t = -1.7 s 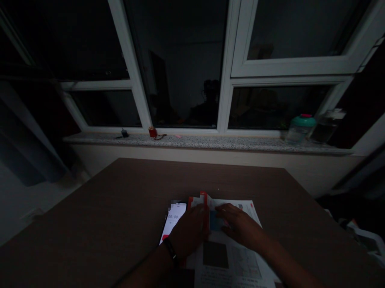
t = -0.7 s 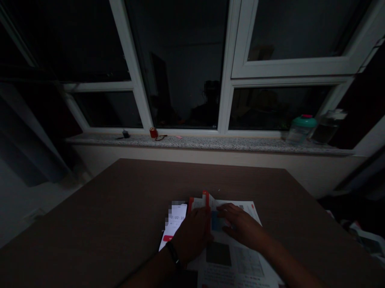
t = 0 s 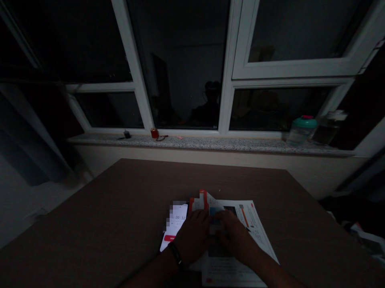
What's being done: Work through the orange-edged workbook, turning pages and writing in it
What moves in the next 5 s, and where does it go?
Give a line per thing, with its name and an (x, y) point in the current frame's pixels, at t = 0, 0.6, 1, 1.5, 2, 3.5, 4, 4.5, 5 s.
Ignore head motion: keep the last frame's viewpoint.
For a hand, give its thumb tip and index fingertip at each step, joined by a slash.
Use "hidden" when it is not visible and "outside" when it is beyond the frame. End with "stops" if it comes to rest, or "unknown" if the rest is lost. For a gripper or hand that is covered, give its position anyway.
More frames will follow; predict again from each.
left hand: (215, 241)/(217, 219) (207, 242)/(215, 216) (209, 239)/(215, 215) (212, 242)/(219, 221) (217, 257)/(223, 224) (213, 244)/(219, 232) (211, 238)/(217, 228) stops
right hand: (223, 235)/(213, 220) (219, 238)/(210, 222) (218, 238)/(209, 221) (233, 227)/(218, 219) (228, 228)/(220, 220) (227, 234)/(221, 231) (232, 235)/(225, 233) (230, 238)/(225, 239) (232, 237)/(225, 236)

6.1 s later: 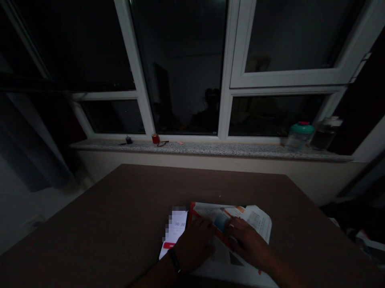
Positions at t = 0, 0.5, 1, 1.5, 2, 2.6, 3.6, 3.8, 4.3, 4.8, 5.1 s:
left hand: (212, 248)/(220, 232) (206, 240)/(213, 222) (207, 243)/(213, 224) (205, 240)/(208, 220) (205, 240)/(207, 220) (207, 243)/(206, 220) stops

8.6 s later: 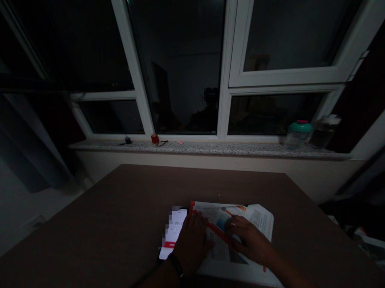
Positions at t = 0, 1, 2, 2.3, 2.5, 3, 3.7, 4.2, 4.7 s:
left hand: (210, 243)/(209, 221) (209, 238)/(206, 219) (212, 247)/(208, 224) (213, 245)/(209, 223) (212, 246)/(209, 223) (213, 246)/(209, 223) (214, 256)/(212, 224) (219, 260)/(213, 224) (217, 259)/(212, 225)
right hand: (233, 240)/(227, 241) (232, 239)/(227, 240) (233, 240)/(228, 243) (233, 240)/(228, 243) (233, 240)/(228, 243) (233, 239)/(229, 243) (232, 240)/(226, 240) (227, 237)/(220, 234) (215, 226)/(208, 221)

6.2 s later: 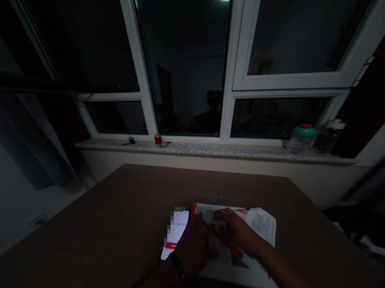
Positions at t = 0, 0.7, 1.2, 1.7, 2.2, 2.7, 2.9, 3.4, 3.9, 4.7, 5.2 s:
left hand: (217, 256)/(216, 226) (214, 250)/(214, 226) (212, 239)/(213, 224) (207, 233)/(209, 216) (208, 238)/(210, 220) (211, 239)/(211, 221) (211, 239)/(212, 221) (212, 243)/(213, 221) (212, 243)/(213, 221) (202, 236)/(212, 223) (210, 260)/(212, 222)
right hand: (224, 228)/(214, 219) (225, 229)/(214, 220) (229, 225)/(221, 218) (226, 228)/(221, 226) (227, 228)/(218, 222) (227, 228)/(216, 225) (225, 227)/(216, 225) (224, 227)/(219, 230) (227, 231)/(223, 235) (233, 229)/(226, 229) (225, 256)/(212, 235)

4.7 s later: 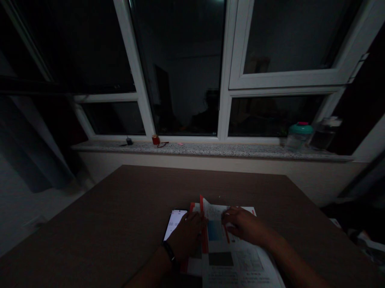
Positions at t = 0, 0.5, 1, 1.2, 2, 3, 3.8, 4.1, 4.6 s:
left hand: (200, 236)/(210, 222) (208, 259)/(209, 222) (210, 260)/(211, 222) (209, 254)/(210, 222) (201, 242)/(209, 222) (201, 242)/(208, 221) (204, 243)/(209, 222) (204, 244)/(209, 222) (205, 248)/(208, 221)
right hand: (230, 228)/(224, 228) (222, 255)/(210, 234) (222, 255)/(208, 232) (222, 255)/(208, 233) (225, 247)/(217, 235) (223, 263)/(211, 241) (231, 229)/(225, 228) (233, 228)/(227, 230) (240, 229)/(231, 232)

